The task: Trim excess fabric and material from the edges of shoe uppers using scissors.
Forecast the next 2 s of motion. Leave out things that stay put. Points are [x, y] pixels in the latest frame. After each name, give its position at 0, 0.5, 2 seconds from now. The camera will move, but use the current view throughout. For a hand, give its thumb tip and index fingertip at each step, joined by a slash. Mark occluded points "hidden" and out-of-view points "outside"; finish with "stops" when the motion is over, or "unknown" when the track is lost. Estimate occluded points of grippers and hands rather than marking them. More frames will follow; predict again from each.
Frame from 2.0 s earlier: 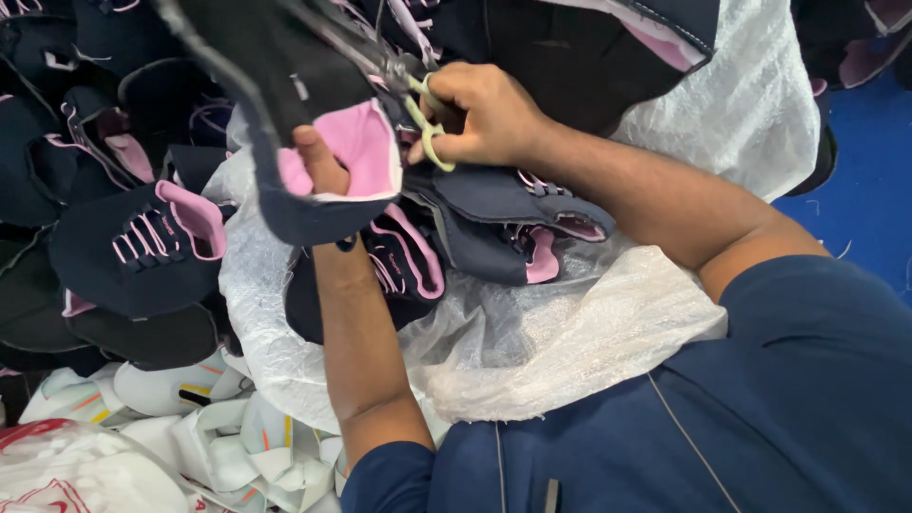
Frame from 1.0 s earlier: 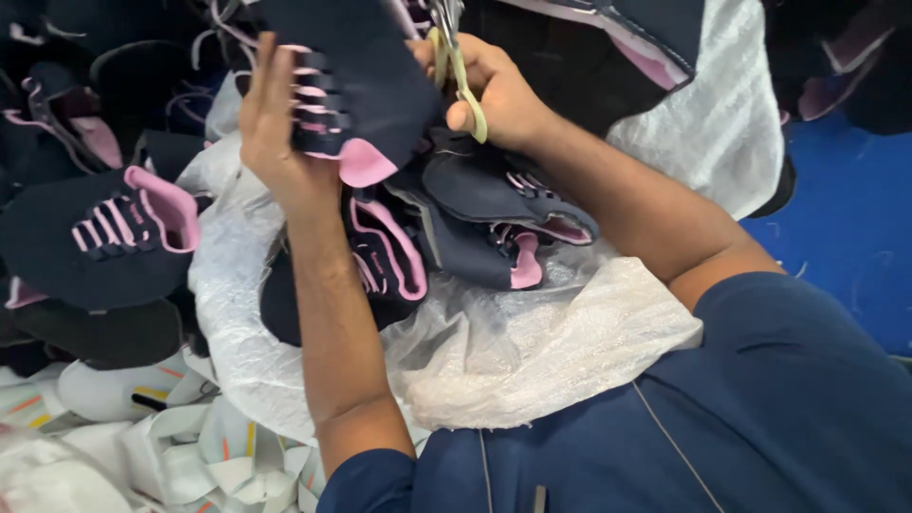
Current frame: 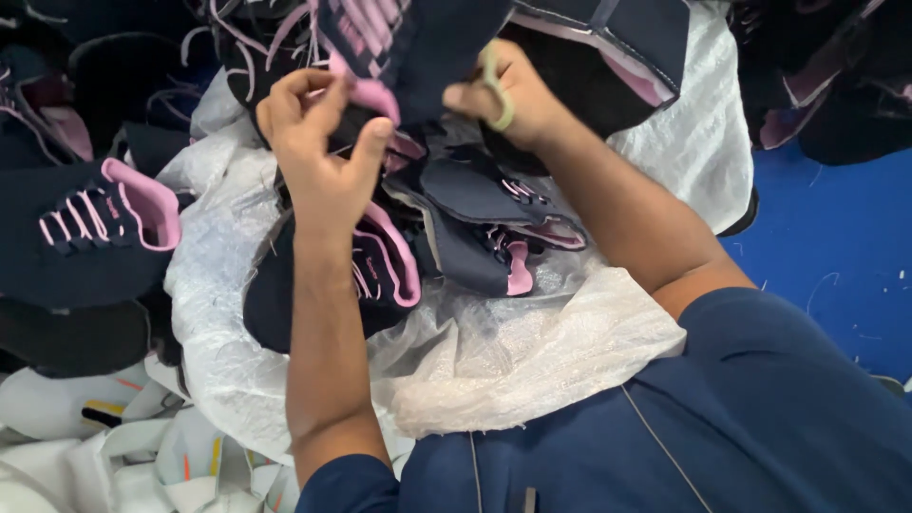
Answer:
scissors with pale yellow-green handles: [492, 78] [452, 32] [425, 69]
navy shoe upper with pink laces and lining: [399, 43] [350, 51] [352, 41]
left hand: [395, 121]/[355, 94] [381, 105]/[359, 98] [374, 107]/[363, 116]
right hand: [451, 96]/[442, 84] [429, 90]/[433, 85] [428, 144]/[427, 124]

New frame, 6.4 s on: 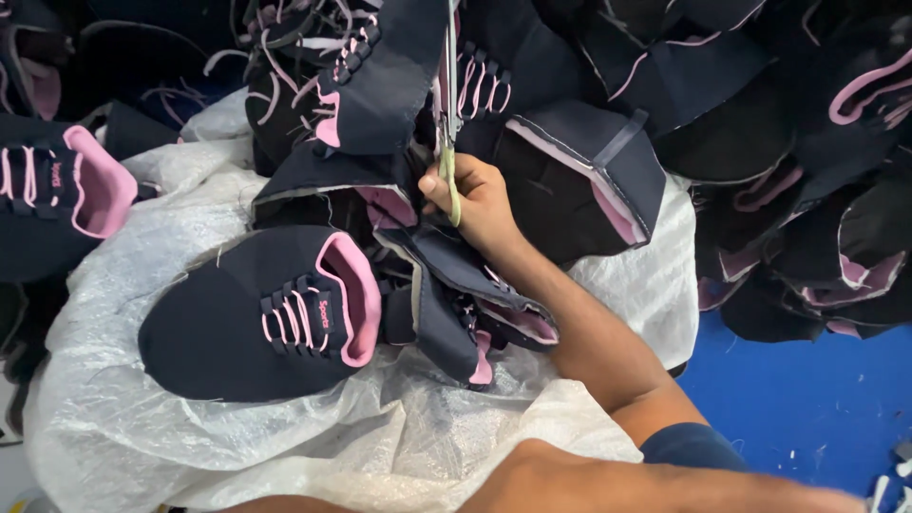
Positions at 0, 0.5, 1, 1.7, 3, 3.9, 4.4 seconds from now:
scissors with pale yellow-green handles: [446, 135] [455, 129] [453, 132] [457, 145] [495, 138] [472, 147] [497, 141]
navy shoe upper with pink laces and lining: [382, 71] [401, 68] [411, 48] [409, 62] [426, 73] [366, 58] [408, 64]
right hand: [424, 181]/[427, 184] [433, 178]/[434, 181] [429, 181]/[436, 185] [457, 219]/[439, 199] [485, 195]/[468, 190] [467, 215]/[448, 200] [493, 202]/[460, 194]

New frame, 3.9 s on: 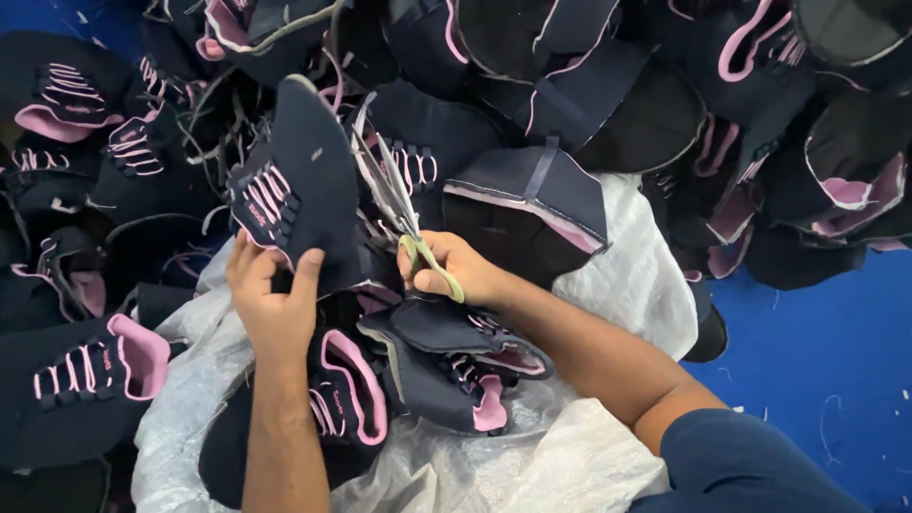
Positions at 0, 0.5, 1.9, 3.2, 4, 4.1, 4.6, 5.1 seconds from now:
scissors with pale yellow-green handles: [408, 228] [427, 214] [415, 224] [399, 248] [400, 255] stops
navy shoe upper with pink laces and lining: [304, 192] [334, 184] [299, 184] [270, 213] [260, 218] [259, 219] [271, 238] [267, 230]
left hand: [321, 255]/[292, 262] [348, 260]/[316, 260] [293, 259]/[260, 227] [228, 253]/[211, 235] [223, 257]/[198, 237] [220, 258]/[201, 243] [234, 264]/[218, 251] [236, 262]/[221, 251]
right hand: [418, 288]/[409, 276] [436, 269]/[419, 266] [425, 273]/[422, 276] [417, 301]/[413, 291] [406, 301]/[421, 297] [405, 301]/[426, 297] [418, 313]/[421, 293] [415, 316]/[424, 294]

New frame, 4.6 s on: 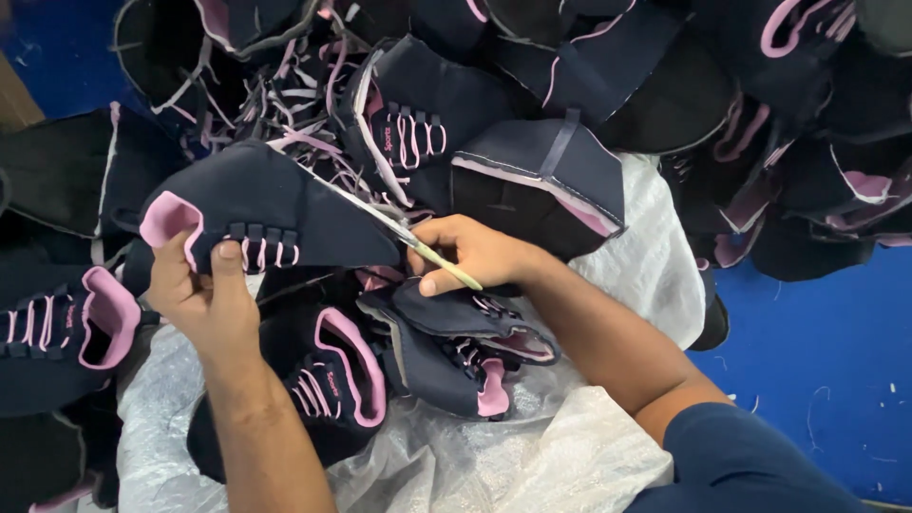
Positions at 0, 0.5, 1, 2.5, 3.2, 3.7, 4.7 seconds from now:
scissors with pale yellow-green handles: [408, 238] [406, 235] [404, 223] [384, 238] [360, 237] [337, 229] [383, 247]
navy shoe upper with pink laces and lining: [264, 214] [259, 206] [261, 210] [128, 228] [81, 220] [11, 367] [11, 367]
left hand: [224, 240]/[205, 224] [226, 237]/[208, 225] [222, 236]/[208, 224] [140, 264]/[168, 229] [122, 279]/[128, 248] [608, 271]/[636, 226] [277, 201]/[249, 185]
right hand: [420, 296]/[423, 275] [418, 299]/[427, 276] [408, 271]/[433, 269] [391, 281]/[422, 265] [384, 283]/[407, 262] [402, 273]/[405, 259] [392, 287]/[420, 270]

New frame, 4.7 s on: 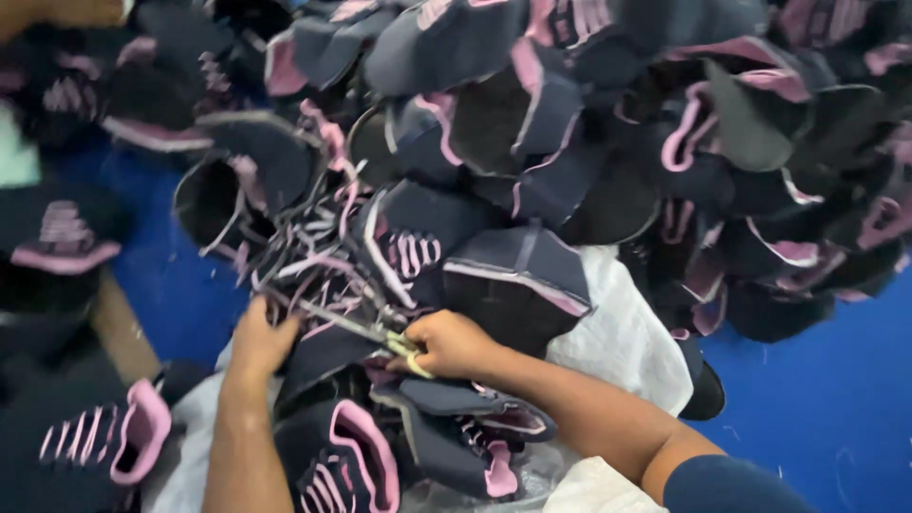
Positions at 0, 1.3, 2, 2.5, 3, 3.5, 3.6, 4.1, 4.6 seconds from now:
scissors with pale yellow-green handles: [385, 338] [398, 332] [387, 332] [392, 331] [389, 332] [395, 333] [393, 331] [389, 333] [407, 296]
navy shoe upper with pink laces and lining: [282, 278] [282, 309] [286, 305] [284, 301] [222, 290] [249, 286] [250, 287] [253, 292] [325, 306]
left hand: [294, 308]/[271, 297] [323, 323]/[305, 329] [298, 297]/[248, 289] [296, 303]/[239, 301] [221, 336]/[216, 330] [269, 310]/[224, 299] [292, 314]/[230, 297] [258, 323]/[234, 303] [285, 328]/[279, 323]
right hand: [394, 373]/[418, 358] [401, 365]/[427, 353] [396, 367]/[424, 354] [397, 368]/[419, 354] [396, 367]/[422, 355] [399, 365]/[427, 354] [399, 365]/[427, 354] [396, 366]/[421, 353] [406, 342]/[415, 342]

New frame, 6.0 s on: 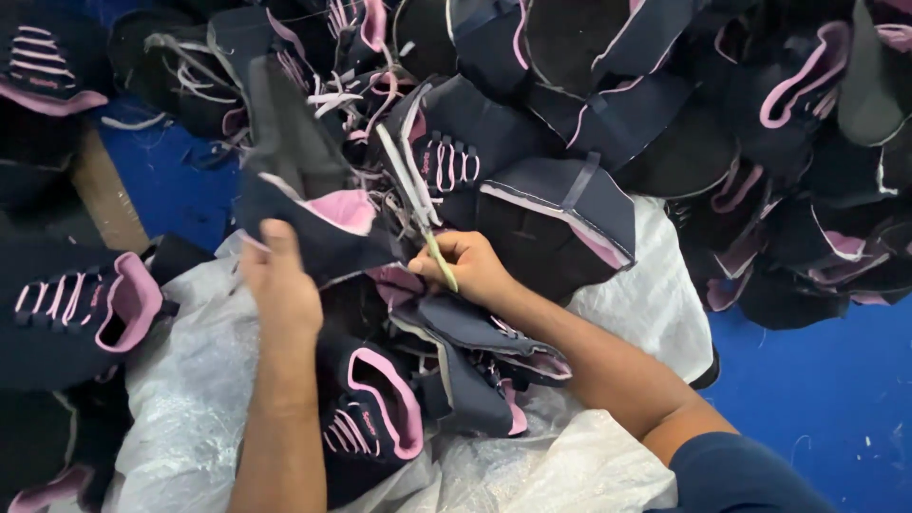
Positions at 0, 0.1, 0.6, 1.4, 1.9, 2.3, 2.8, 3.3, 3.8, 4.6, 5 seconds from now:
scissors with pale yellow-green handles: [425, 225] [416, 238] [396, 270] [415, 265] [421, 256] [427, 242] [435, 141] [413, 236] [396, 302] [404, 271] [405, 275]
navy shoe upper with pink laces and lining: [306, 192] [263, 207] [284, 196] [302, 193] [334, 194] [275, 179] [451, 241] [419, 274] [319, 315] [288, 328] [328, 318]
left hand: [286, 227]/[290, 210] [230, 229]/[237, 205] [259, 230]/[265, 206] [325, 237]/[320, 215] [377, 251]/[371, 232] [342, 249]/[332, 228] [375, 270]/[389, 243] [377, 278]/[372, 236] [297, 252]/[284, 236] [322, 281]/[315, 264] [323, 286]/[317, 265]
right hand: [414, 268]/[421, 271] [409, 281]/[419, 279] [411, 326]/[429, 282] [422, 323]/[427, 287] [413, 301]/[435, 290] [414, 284]/[428, 287] [427, 277]/[419, 234] [417, 291]/[413, 261] [421, 313]/[433, 297] [403, 301]/[435, 285] [405, 314]/[437, 273]

